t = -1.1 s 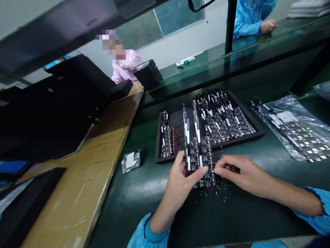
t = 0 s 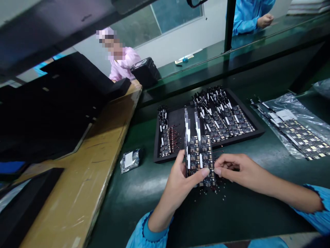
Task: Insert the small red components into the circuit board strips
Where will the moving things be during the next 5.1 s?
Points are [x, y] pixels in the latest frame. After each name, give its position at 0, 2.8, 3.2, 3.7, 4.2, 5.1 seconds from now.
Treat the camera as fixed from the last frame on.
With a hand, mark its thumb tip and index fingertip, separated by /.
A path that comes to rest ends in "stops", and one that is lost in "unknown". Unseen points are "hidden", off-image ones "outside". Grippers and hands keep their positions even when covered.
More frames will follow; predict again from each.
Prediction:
black circuit board strip with flex cables: [194, 156] hidden [185, 149] [188, 148] stops
black circuit board strip with flex cables: [207, 157] hidden [199, 148] [201, 148] stops
right hand: [214, 170]/[216, 174] [218, 182]/[215, 176] [216, 176]/[217, 177] [216, 179]/[217, 176] [216, 171]/[216, 176] [218, 179]/[218, 176]

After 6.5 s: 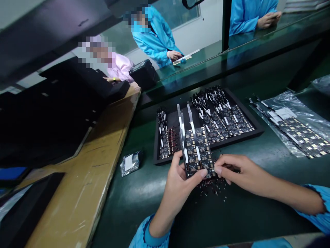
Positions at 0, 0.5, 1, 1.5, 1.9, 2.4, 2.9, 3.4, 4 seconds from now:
black circuit board strip with flex cables: [191, 152] [192, 154] [191, 153] [207, 166] [200, 187] [200, 188] [196, 174] stops
black circuit board strip with flex cables: [204, 149] [205, 152] [204, 150] [222, 166] [215, 186] [215, 187] [210, 173] [206, 175] [206, 177]
left hand: [205, 172]/[192, 153] [207, 174]/[194, 155] [207, 173]/[193, 155] [215, 182]/[208, 164] [195, 163]/[196, 174] [197, 161]/[201, 166] [183, 154]/[196, 154] [187, 155]/[196, 154] [189, 156]/[197, 158]
right hand: [215, 170]/[218, 177] [216, 177]/[218, 180] [222, 166]/[224, 170] [221, 161]/[222, 159] [212, 188]/[211, 179] [210, 180]/[210, 177] [204, 163]/[199, 158] [195, 163]/[194, 164] [196, 163]/[194, 162]

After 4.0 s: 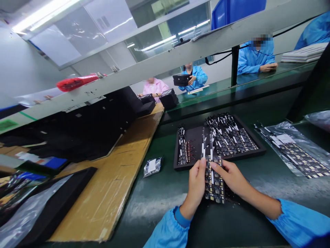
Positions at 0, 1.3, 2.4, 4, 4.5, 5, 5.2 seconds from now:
black circuit board strip with flex cables: [209, 178] [209, 180] [209, 170] [175, 156] [179, 157] [182, 157] [187, 159]
black circuit board strip with flex cables: [218, 179] [220, 181] [219, 170] [216, 136] [200, 146] [199, 149] [198, 148]
left hand: [205, 161]/[210, 165] [204, 161]/[210, 169] [208, 163]/[210, 171] [169, 154]/[174, 163] [174, 154]/[179, 161] [178, 154]/[182, 163] [184, 155]/[186, 164]
right hand: [211, 166]/[208, 167] [218, 161]/[219, 170] unknown

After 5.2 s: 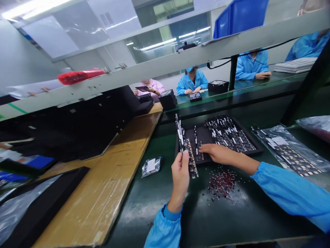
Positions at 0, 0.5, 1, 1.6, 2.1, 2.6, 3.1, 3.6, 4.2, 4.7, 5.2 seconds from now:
black circuit board strip with flex cables: [190, 157] [200, 161] [201, 161] [201, 162] [203, 162] [207, 164] [212, 167] [213, 167] [216, 177] [217, 181] [216, 182]
left hand: [187, 153]/[189, 162] [198, 157]/[199, 164] [200, 158]/[201, 160] [200, 158]/[201, 161] [202, 159]/[203, 162] unknown
right hand: [207, 153]/[199, 152] [236, 170]/[234, 171] [248, 176]/[248, 179] [248, 174]/[249, 178] [237, 169]/[231, 173] [231, 175]/[226, 175] [226, 170]/[223, 167] [226, 172]/[226, 173] [225, 168]/[226, 171] [225, 169]/[224, 173] [225, 171]/[225, 176]

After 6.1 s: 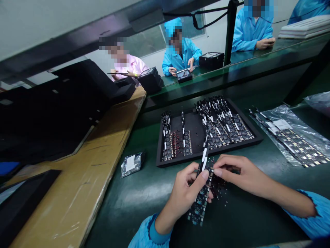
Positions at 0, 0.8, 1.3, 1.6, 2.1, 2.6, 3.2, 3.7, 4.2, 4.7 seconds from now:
black circuit board strip with flex cables: [203, 187] [204, 190] [197, 179] [199, 179] [199, 179] [200, 179] [207, 223] [213, 233] [214, 235] [212, 240]
left hand: [207, 175]/[208, 177] [210, 175]/[208, 182] [197, 162]/[196, 167] [200, 165]/[199, 166] [201, 167]/[199, 165] [203, 168]/[202, 165] [206, 198]/[205, 189] [209, 217]/[206, 210] [212, 219]/[211, 214] [215, 222]/[215, 218]
right hand: [215, 173]/[213, 176] [213, 176]/[212, 178] [235, 169]/[232, 171] [239, 185]/[237, 186] [229, 169]/[223, 169] [224, 170]/[220, 175] [222, 205]/[217, 201] [225, 230]/[217, 227] [228, 233]/[221, 234] [226, 236]/[223, 242]

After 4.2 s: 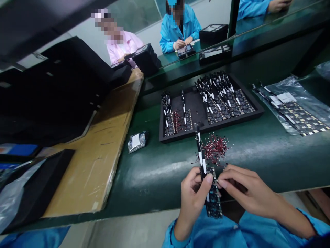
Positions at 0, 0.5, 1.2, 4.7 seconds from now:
right hand: [225, 186]/[218, 187] [223, 188]/[220, 192] [224, 186]/[219, 187] [227, 151]/[221, 150]

